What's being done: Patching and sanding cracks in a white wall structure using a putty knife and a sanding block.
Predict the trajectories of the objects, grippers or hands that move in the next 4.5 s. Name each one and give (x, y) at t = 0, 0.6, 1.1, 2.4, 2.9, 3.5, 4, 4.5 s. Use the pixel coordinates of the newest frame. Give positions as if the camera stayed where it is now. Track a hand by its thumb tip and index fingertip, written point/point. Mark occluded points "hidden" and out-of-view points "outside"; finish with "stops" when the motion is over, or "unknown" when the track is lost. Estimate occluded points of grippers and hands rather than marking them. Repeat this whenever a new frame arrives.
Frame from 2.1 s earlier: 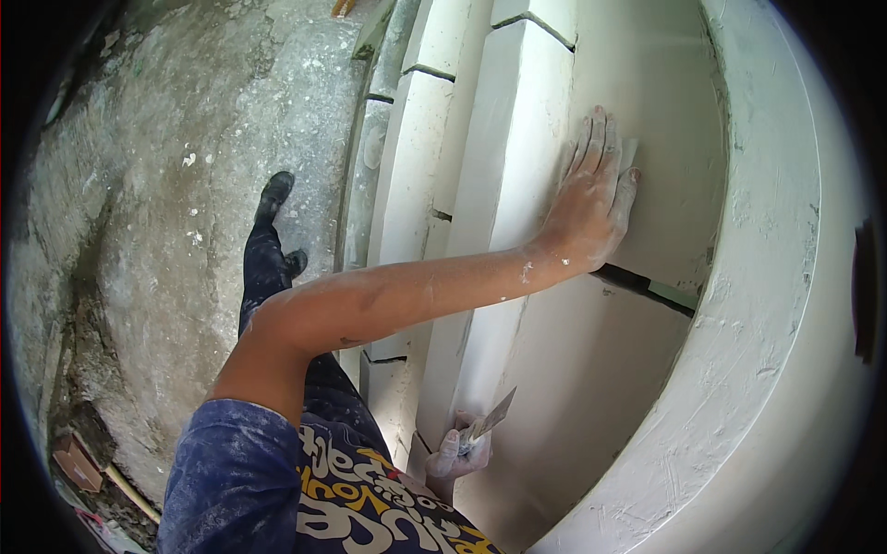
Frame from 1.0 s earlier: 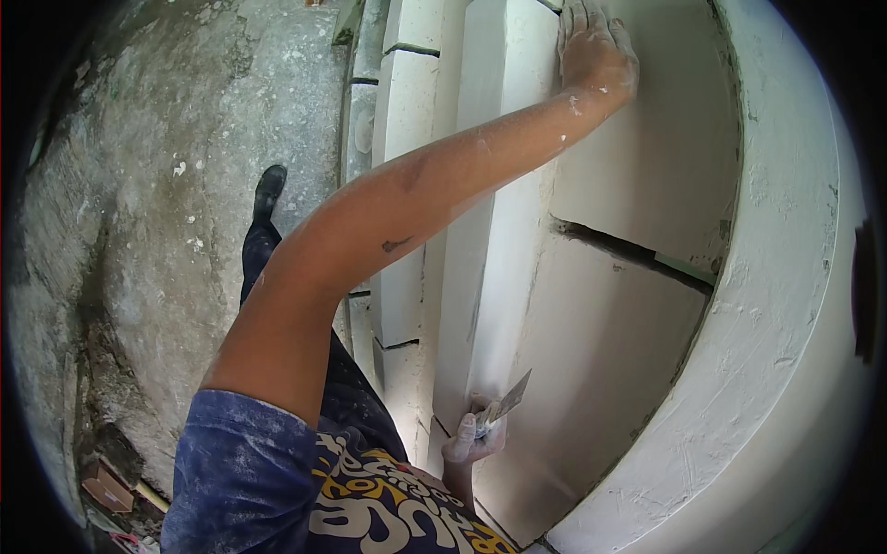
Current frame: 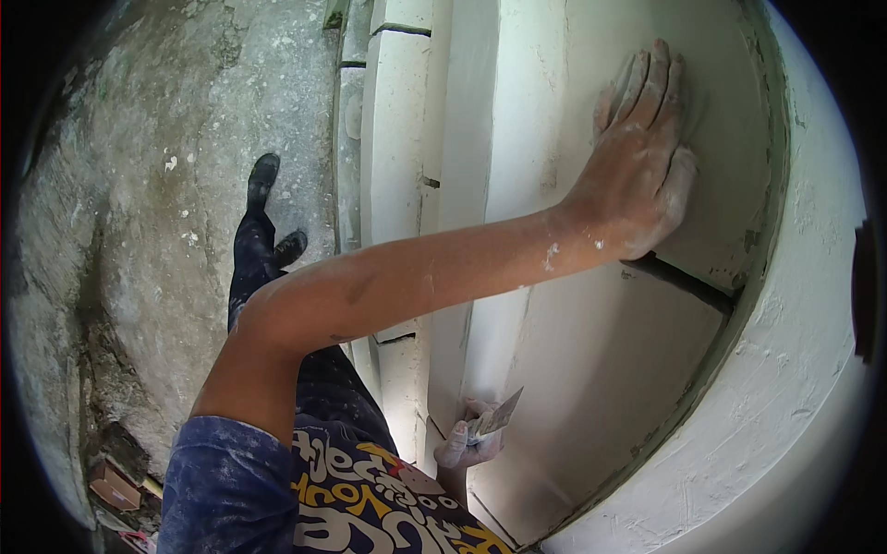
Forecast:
folded pale sandpaper: (644, 104) (652, 186) (676, 152) (665, 91) (654, 160) (674, 54) (671, 114) (655, 164)
left hand: (683, 151)/(675, 75) (675, 267)/(712, 173) (706, 263)/(731, 131) (708, 208)/(718, 96) (692, 230)/(713, 141) (720, 213)/(722, 91) (703, 220)/(719, 111) (686, 231)/(705, 120)
right hand: (459, 421)/(468, 401) (459, 418)/(470, 397) (459, 416)/(472, 397) (459, 412)/(473, 392) (461, 417)/(474, 398) (457, 413)/(470, 397) (457, 413)/(485, 391) (450, 413)/(489, 393)

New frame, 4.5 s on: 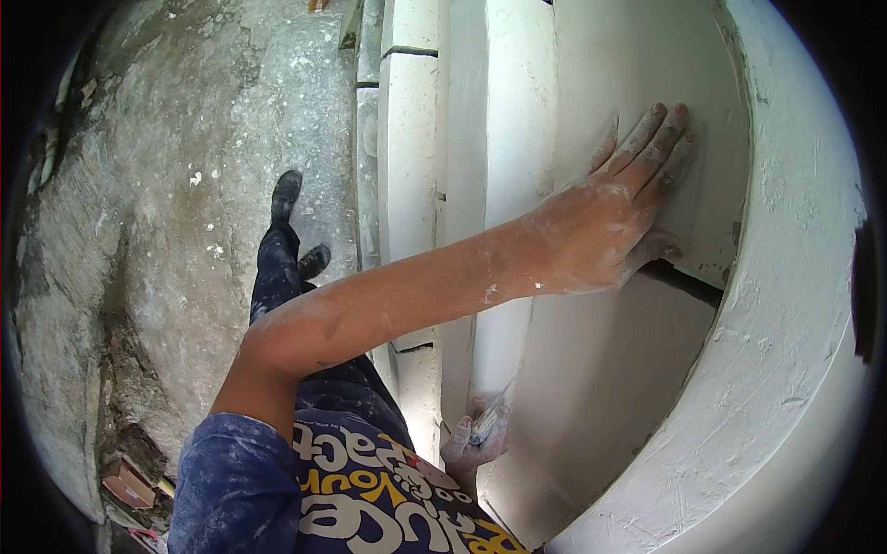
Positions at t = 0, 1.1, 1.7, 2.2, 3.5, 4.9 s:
folded pale sandpaper: (644, 166) (655, 29) (661, 148) (697, 95) (656, 106) (670, 106)
left hand: (681, 229)/(689, 117) (709, 172)/(703, 68) (704, 226)/(710, 123) (648, 123)/(682, 37) (688, 170)/(685, 83) (714, 193)/(713, 79)
right hand: (463, 417)/(501, 398) (462, 411)/(484, 395) (461, 415)/(476, 402) (460, 414)/(473, 400) (468, 417)/(483, 402) (470, 422)/(485, 408)

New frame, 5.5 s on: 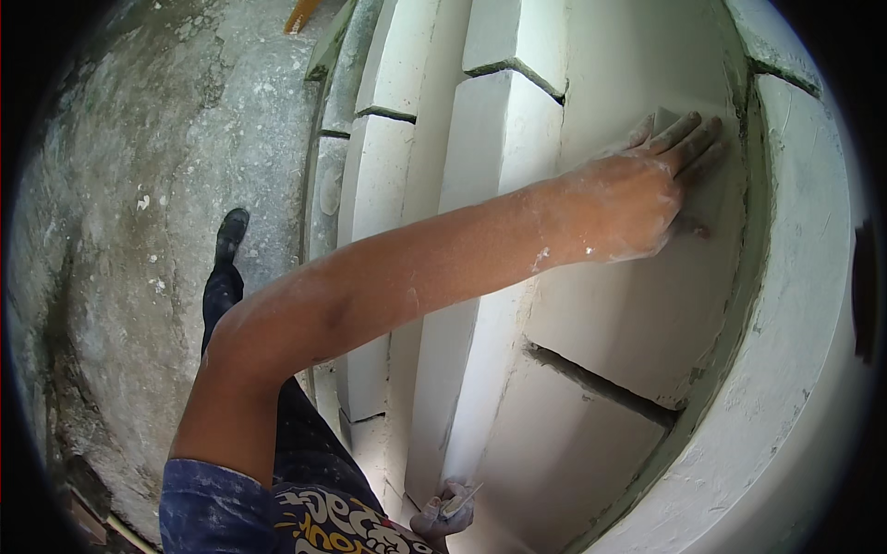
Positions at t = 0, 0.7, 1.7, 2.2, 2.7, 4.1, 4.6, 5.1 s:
metal putty knife: (459, 500) (453, 503) (452, 505) (451, 500) (448, 498) (549, 410) (583, 409) (569, 415)
folded pale sandpaper: (672, 150) (694, 72) (650, 234) (658, 255) (678, 201) (637, 249) (635, 249) hidden
left hand: (698, 216)/(718, 144) (684, 142)/(680, 98) (644, 327)/(671, 271) (655, 307)/(686, 241) (667, 246)/(676, 203) (634, 274)/(648, 186) (643, 272)/(649, 173) unknown
right hand: (436, 496)/(448, 484) (430, 498)/(447, 483) (428, 501)/(446, 483) (428, 496)/(446, 478) (428, 495)/(445, 477) (522, 438)/(512, 392) (559, 434)/(553, 383) (543, 445)/(537, 391)

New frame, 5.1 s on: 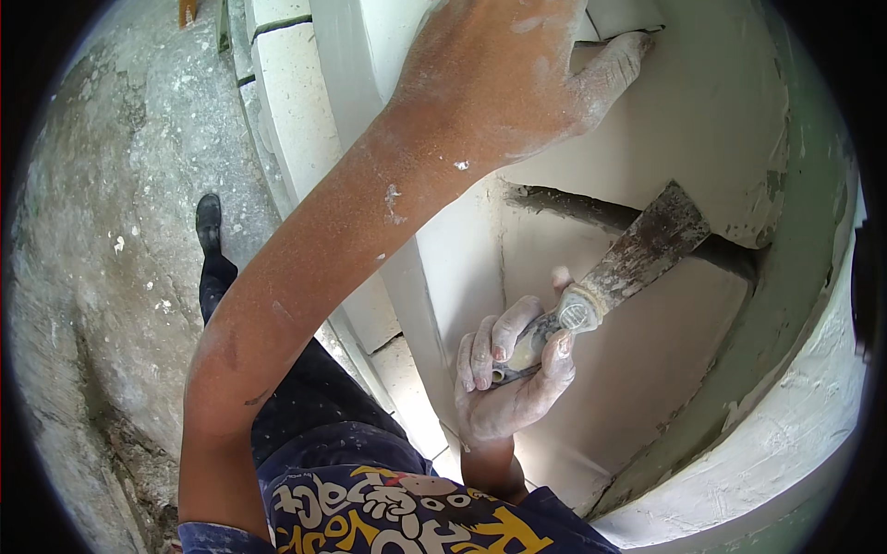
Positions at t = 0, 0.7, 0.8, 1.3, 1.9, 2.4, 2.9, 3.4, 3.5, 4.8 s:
metal putty knife: (603, 287) (587, 296) (586, 289) (578, 366) (539, 407) (537, 399) (537, 396) (535, 400) (531, 399) (524, 403)
folded pale sandpaper: hidden hidden hidden (600, 29) (651, 201) (642, 260) (673, 200) (680, 203) (659, 225) (637, 252)
right hand: (576, 337)/(552, 261) (573, 336)/(556, 264) (570, 334)/(551, 263) (541, 400)/(550, 343) (504, 426)/(519, 403) (506, 419)/(516, 398) stops

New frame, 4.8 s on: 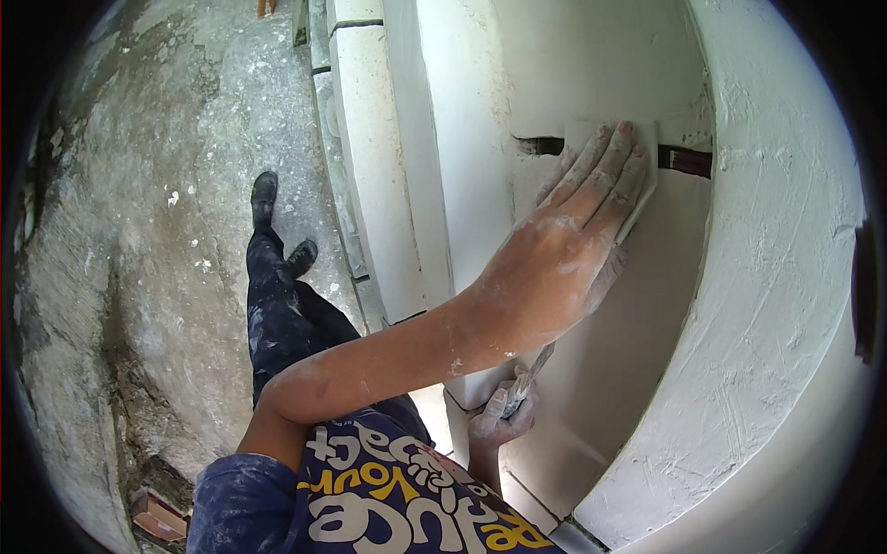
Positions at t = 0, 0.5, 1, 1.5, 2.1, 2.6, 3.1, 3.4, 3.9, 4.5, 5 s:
metal putty knife: (528, 378) (527, 372) (529, 372) (533, 378) (531, 377) (531, 374) (527, 376) (531, 372) (526, 381) (534, 369) (522, 360)
folded pale sandpaper: (617, 177) (624, 131) (617, 146) (644, 164) (641, 168) (653, 119) (644, 141) (656, 126) (610, 188) (588, 186) (505, 183)
left hand: (607, 228)/(645, 147) (609, 201)/(645, 115) (608, 204)/(638, 119) (639, 220)/(674, 140) (642, 218)/(681, 147) (659, 205)/(689, 117) (654, 224)/(688, 144) (666, 223)/(694, 138) (620, 253)/(642, 175) (598, 245)/(613, 153) (513, 202)/(521, 143)

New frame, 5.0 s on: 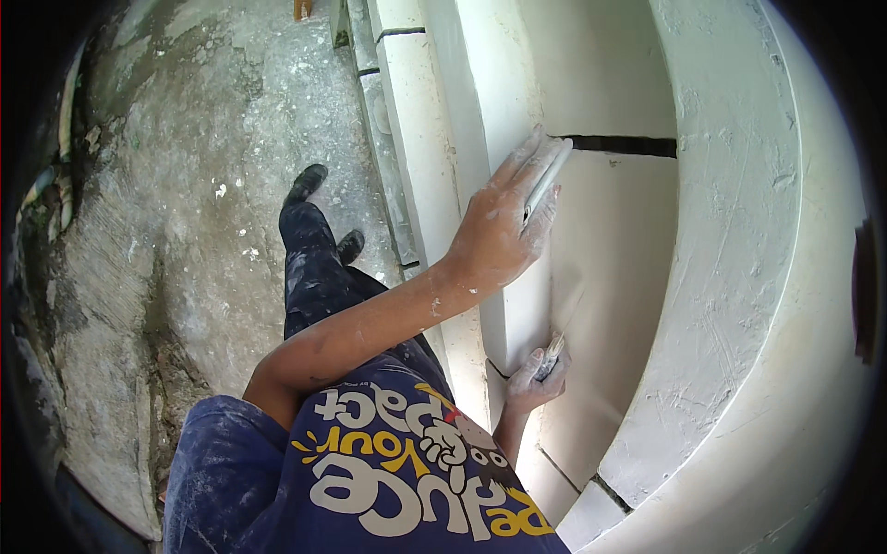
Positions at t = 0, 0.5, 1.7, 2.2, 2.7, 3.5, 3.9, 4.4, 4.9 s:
metal putty knife: (559, 337) (550, 345) (494, 282) (504, 334) (503, 341) (478, 10) outside outside (492, 13)
folded pale sandpaper: (546, 177) (525, 164) (438, 318) (457, 342) (456, 362) (591, 314) (600, 242) (623, 263) (635, 290)
left hand: (553, 193)/(558, 145) (534, 178)/(540, 143) (459, 304)/(460, 301) (500, 321)/(473, 332) (488, 332)/(467, 321) outside/(468, 11) outside outside/(490, 3) outside
right hand: (540, 348)/(563, 336) (536, 350)/(560, 347) (430, 346)/(481, 334) (442, 373)/(455, 348) (450, 375)/(452, 354) (613, 282)/(582, 347) (632, 203)/(592, 280) (648, 229)/(620, 306) (655, 270)/(645, 331)

